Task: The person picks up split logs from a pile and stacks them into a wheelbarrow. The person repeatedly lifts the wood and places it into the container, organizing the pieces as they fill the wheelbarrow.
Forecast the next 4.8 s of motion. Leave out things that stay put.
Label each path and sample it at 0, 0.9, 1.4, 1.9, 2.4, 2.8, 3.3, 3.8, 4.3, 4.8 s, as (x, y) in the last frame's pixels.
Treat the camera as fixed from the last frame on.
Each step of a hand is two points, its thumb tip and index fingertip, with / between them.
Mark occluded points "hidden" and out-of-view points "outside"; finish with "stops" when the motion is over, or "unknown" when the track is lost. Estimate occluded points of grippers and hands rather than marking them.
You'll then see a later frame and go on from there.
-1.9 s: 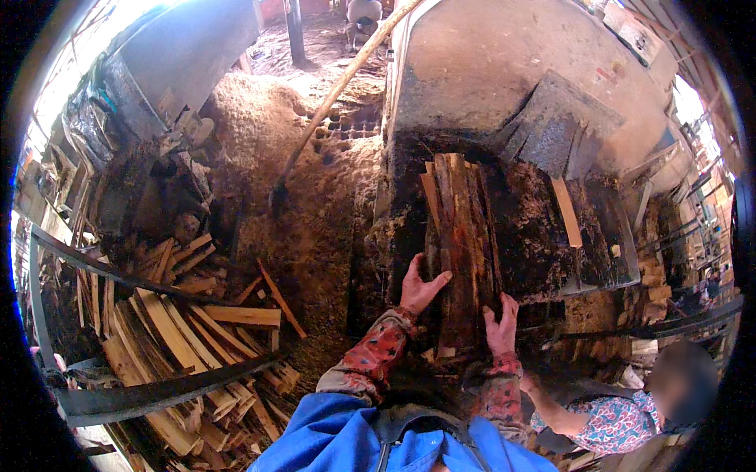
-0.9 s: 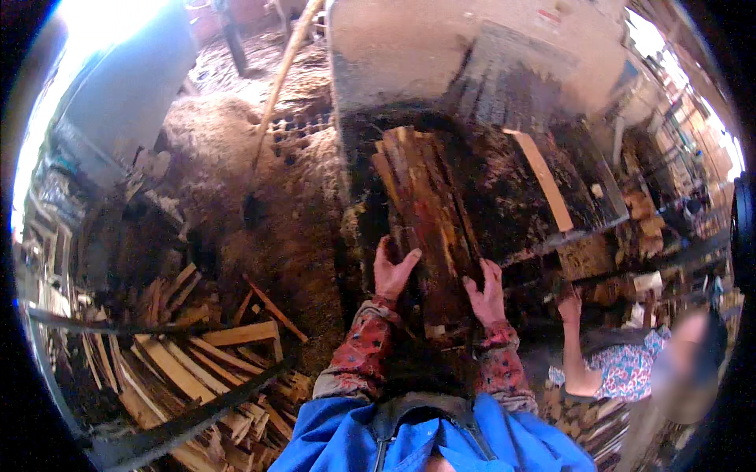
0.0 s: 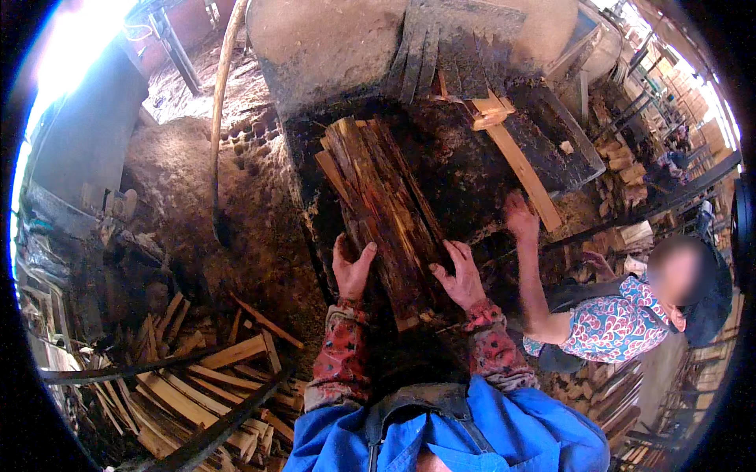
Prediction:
bundle of bark-covered wood slabs: (385, 222) (394, 234) (388, 220) (391, 219) (391, 222) (396, 225) (397, 229) (381, 229) (371, 237) (365, 240)
wide slab with reddish bark and a pale face: (523, 173) (523, 173) (523, 173) (523, 173) (518, 192) (516, 225) (496, 211) (395, 207) (386, 219) (370, 220)
left hand: (369, 246)/(344, 232) (379, 263)/(352, 246) (375, 247)/(352, 232) (372, 247)/(348, 231) (369, 246)/(348, 229) (370, 250)/(349, 233) (377, 253)/(352, 239) (365, 254)/(342, 240) (358, 265)/(338, 250) (357, 266)/(336, 251)
right hand: (434, 267)/(448, 242) (451, 287)/(468, 259) (443, 268)/(458, 242) (479, 256)/(494, 239) (509, 242)/(529, 220) (508, 273)/(510, 265) (503, 265)/(503, 248) (416, 241)/(424, 223) (399, 284)/(415, 254) (396, 285)/(411, 255)

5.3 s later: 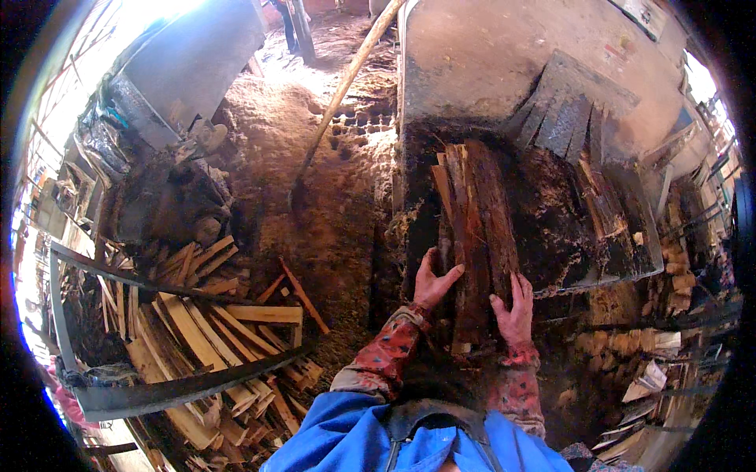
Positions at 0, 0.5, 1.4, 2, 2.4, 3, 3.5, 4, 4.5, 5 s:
bundle of bark-covered wood slabs: (475, 243) (475, 244) (475, 251) (486, 246) (488, 243) (491, 244) (487, 248) (479, 239) stops
wide slab with reddish bark and a pale face: (495, 222) (495, 222) (497, 236) (505, 233) (506, 230) (509, 230) (501, 235) (501, 235) (500, 227) (506, 228)
thin pale wood strip: hidden hidden hidden hidden hidden (526, 178) (526, 178) (520, 196) (496, 174) (496, 174)
right hand: (494, 298)/(515, 274) (496, 297)/(515, 274) (491, 300)/(514, 278) (501, 296)/(523, 274) (505, 296)/(526, 273) (507, 294)/(530, 271) (553, 251)/(566, 235) (533, 252)/(535, 238) (511, 270)/(521, 249) (502, 281)/(512, 261)

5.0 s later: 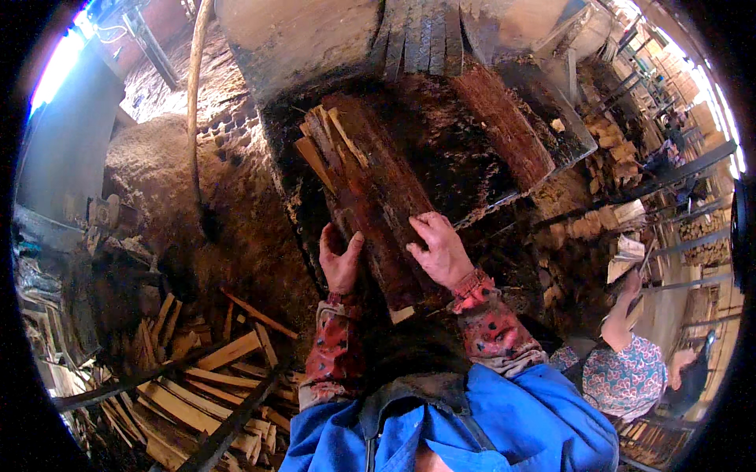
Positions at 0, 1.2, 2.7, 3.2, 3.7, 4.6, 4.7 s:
bundle of bark-covered wood slabs: (373, 205) (374, 206) (366, 199) (374, 194) (376, 208) (364, 246) (367, 248)
thin pale wood strip: (348, 137) (348, 137) (348, 137) (348, 137) (348, 137) (340, 190) (342, 191)
narrow orange wood slat: hidden (441, 141) (411, 175) hidden hidden hidden hidden
long knotty slab with bark: hidden hidden (419, 151) (403, 149) (396, 157) (387, 194) (389, 193)
left hand: (357, 235)/(333, 222) (357, 234)/(332, 221) (357, 227)/(331, 215) (360, 218)/(335, 211) (365, 238)/(339, 237) (343, 273)/(359, 266) (343, 274)/(357, 267)
right hand: (413, 246)/(414, 219) (445, 198)/(455, 177) (449, 189)/(454, 173) (416, 178)/(423, 172) (416, 199)/(422, 193) (412, 254)/(416, 250) (412, 253)/(417, 250)

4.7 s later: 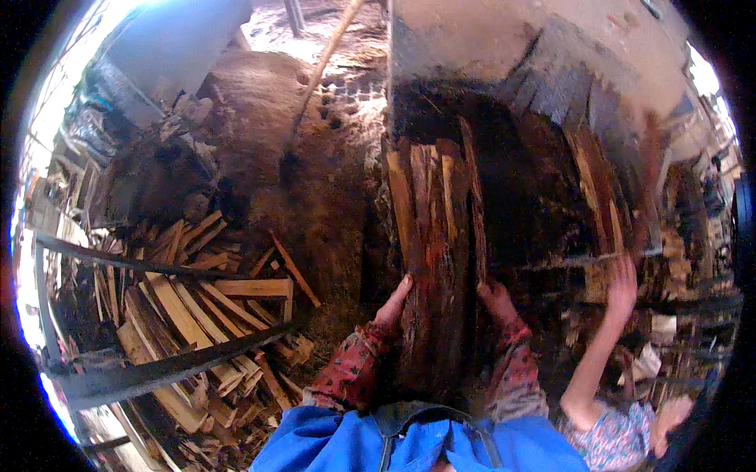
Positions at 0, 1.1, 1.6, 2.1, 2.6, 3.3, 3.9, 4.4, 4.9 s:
bundle of bark-covered wood slabs: (437, 260) (402, 253) (448, 234) (534, 262) (544, 401) (371, 456) outside outside hidden
thin pale wood strip: (449, 197) (420, 192) (471, 204) (573, 260) hidden hidden hidden hidden hidden
long knotty slab with bark: (478, 218) (443, 230) (494, 215) (585, 287) hidden outside outside hidden hidden
left hand: (407, 274)/(421, 273) (348, 295)/(358, 280) (327, 295)/(351, 286) (346, 280)/(387, 271) outside/(351, 39) (227, 260)/(316, 265) outside outside unknown
right hand: (474, 284)/(478, 282) (438, 299)/(457, 268) (470, 371)/(511, 318) (414, 455)/(505, 424) unknown

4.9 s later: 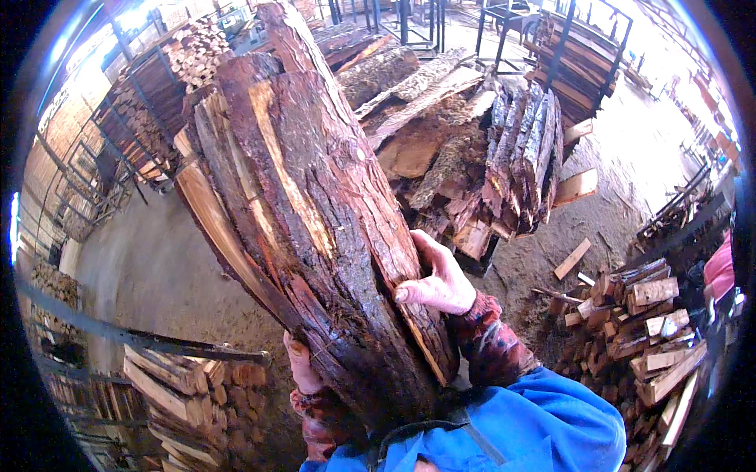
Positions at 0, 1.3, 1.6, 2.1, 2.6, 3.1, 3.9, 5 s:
bundle of bark-covered wood slabs: (319, 218) (403, 92) (374, 89) (374, 89) (374, 89) (374, 89) hidden hidden
long knotty slab with bark: (366, 183) (431, 94) (400, 92) (400, 92) (400, 92) hidden hidden hidden
left hand: (288, 342)/(300, 317) (321, 24)/(340, 28) (247, 90)/(262, 84) (322, 234)/(328, 233) (334, 331)/(335, 339) (367, 338)/(362, 342) (437, 361)/(434, 358) (499, 440)/(492, 433)
right hand: (392, 299)/(390, 239) (431, 58)/(430, 70) (408, 145)/(430, 126) (372, 255)/(378, 242) (419, 339)/(426, 329) (443, 428)/(440, 430) (405, 452)/(401, 449) outside

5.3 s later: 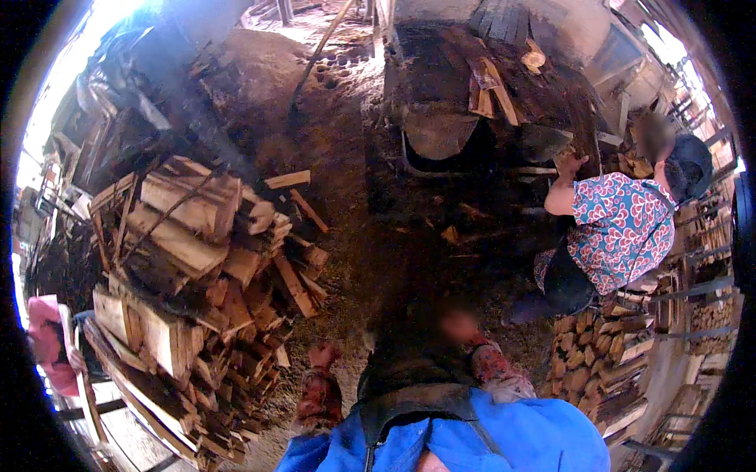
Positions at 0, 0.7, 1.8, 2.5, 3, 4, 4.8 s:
yellowish split wood slab: (501, 92) (501, 92) (491, 74) (502, 66) (498, 60) stops
long dark bark slab: hidden hidden (509, 92) (509, 92) (509, 73) (482, 42) (482, 42)
long pale wood slat: hidden hidden hidden hidden (552, 85) (532, 106) (478, 57)
left hand: (329, 340)/(334, 347) (353, 285)/(351, 297) (340, 204)/(340, 211) (366, 213)/(366, 220) (433, 119)/(430, 125) (430, 140)/(426, 143) (424, 123)/(426, 131)
right hand: (439, 317)/(440, 312) (494, 142)/(497, 139) (485, 90)/(499, 86) (506, 98)/(512, 98) (513, 75)/(526, 74) (533, 132)/(545, 130) (478, 82)/(492, 78)

